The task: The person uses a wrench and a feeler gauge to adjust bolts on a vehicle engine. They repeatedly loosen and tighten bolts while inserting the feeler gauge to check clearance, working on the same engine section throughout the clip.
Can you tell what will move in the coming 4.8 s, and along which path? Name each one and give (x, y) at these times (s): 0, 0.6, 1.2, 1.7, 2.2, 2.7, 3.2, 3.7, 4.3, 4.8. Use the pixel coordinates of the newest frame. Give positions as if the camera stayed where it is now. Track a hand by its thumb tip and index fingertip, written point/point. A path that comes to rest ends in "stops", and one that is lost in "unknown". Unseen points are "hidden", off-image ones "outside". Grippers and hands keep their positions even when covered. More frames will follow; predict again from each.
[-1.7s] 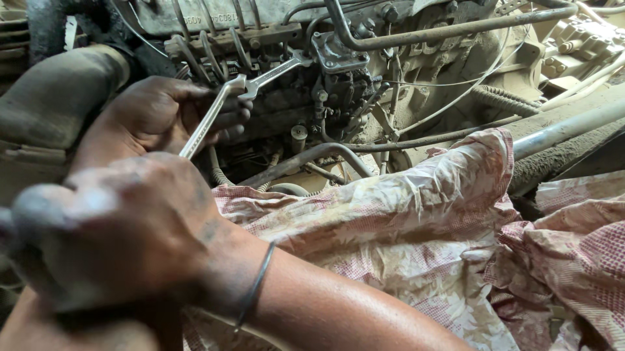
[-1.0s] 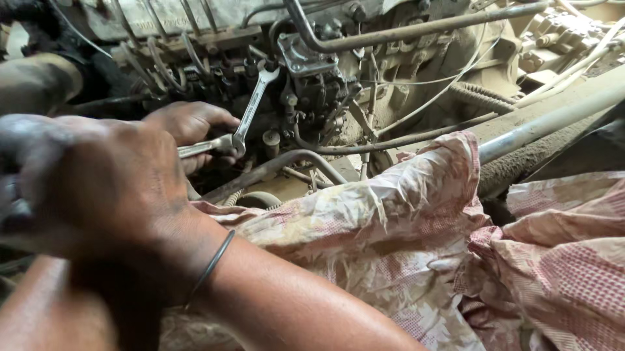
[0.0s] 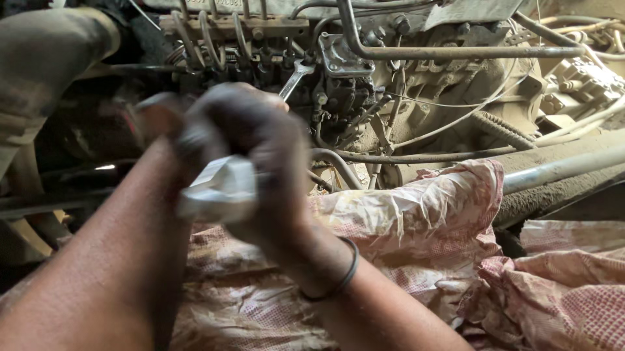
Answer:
short silver open-end wrench: (290, 87) (286, 86) (292, 91) (298, 103) (298, 102) (342, 78) (338, 39) (343, 40) (301, 72) (304, 66)
long steel combination wrench: (223, 185) (370, 106) (374, 107) (345, 53) (337, 65) (380, 79) (311, 46) (242, 27) (153, 3) outside
left hand: (272, 115)/(273, 128) (285, 114)/(282, 124) (288, 116)/(296, 121) (295, 106)/(299, 119) (298, 105)/(302, 113) (342, 111)/(346, 106) (300, 66)/(301, 70) outside (168, 13)/outside (167, 13)/(145, 2)
right hand: (167, 155)/(200, 175) (402, 58)/(379, 68) (392, 49)/(374, 57) (327, 71)/(332, 82) (330, 88)/(330, 82) (404, 31)/(380, 47) (343, 55)/(339, 64) (338, 62)/(337, 77) (327, 78)/(332, 80) (327, 68)/(330, 72)

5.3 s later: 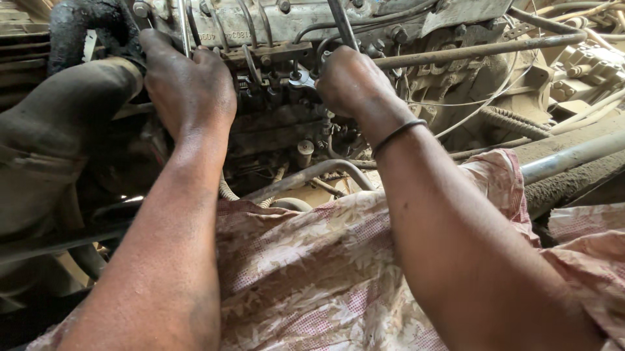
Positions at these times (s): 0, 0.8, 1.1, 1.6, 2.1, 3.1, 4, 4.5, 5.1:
left hand: (197, 46)/(176, 29) (191, 56)/(171, 39) (196, 63)/(177, 46) (195, 60)/(174, 43) (197, 63)/(179, 45) (196, 64)/(177, 46) (199, 63)/(180, 46) (195, 58)/(180, 45) (193, 62)/(185, 47)
right hand: (330, 82)/(334, 85) (336, 91)/(342, 87) (317, 88)/(328, 87) (315, 81)/(338, 78) (325, 91)/(329, 90) (322, 77)/(325, 82) (324, 92)/(324, 89) (340, 97)/(343, 94) (334, 108)/(341, 103)

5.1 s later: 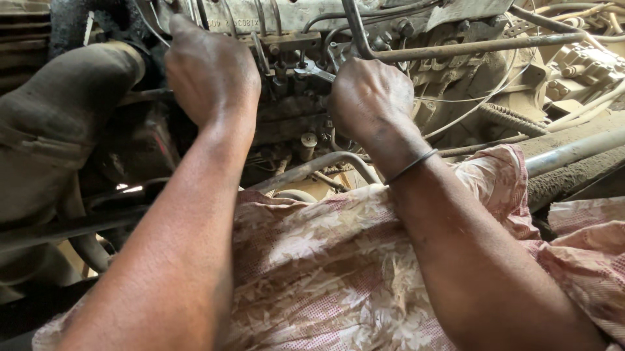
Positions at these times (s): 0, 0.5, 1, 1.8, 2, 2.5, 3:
left hand: (204, 44)/(195, 29) (205, 35)/(200, 34) (207, 37)/(201, 28) (209, 39)/(204, 32) (208, 40)/(209, 35) (233, 35)/(208, 33) (225, 59)/(186, 11)
right hand: (346, 98)/(353, 93) (352, 88)/(358, 92) (325, 85)/(332, 92) (334, 76)/(337, 91) (337, 83)/(353, 97) (331, 90)/(342, 113) (327, 86)/(339, 107)

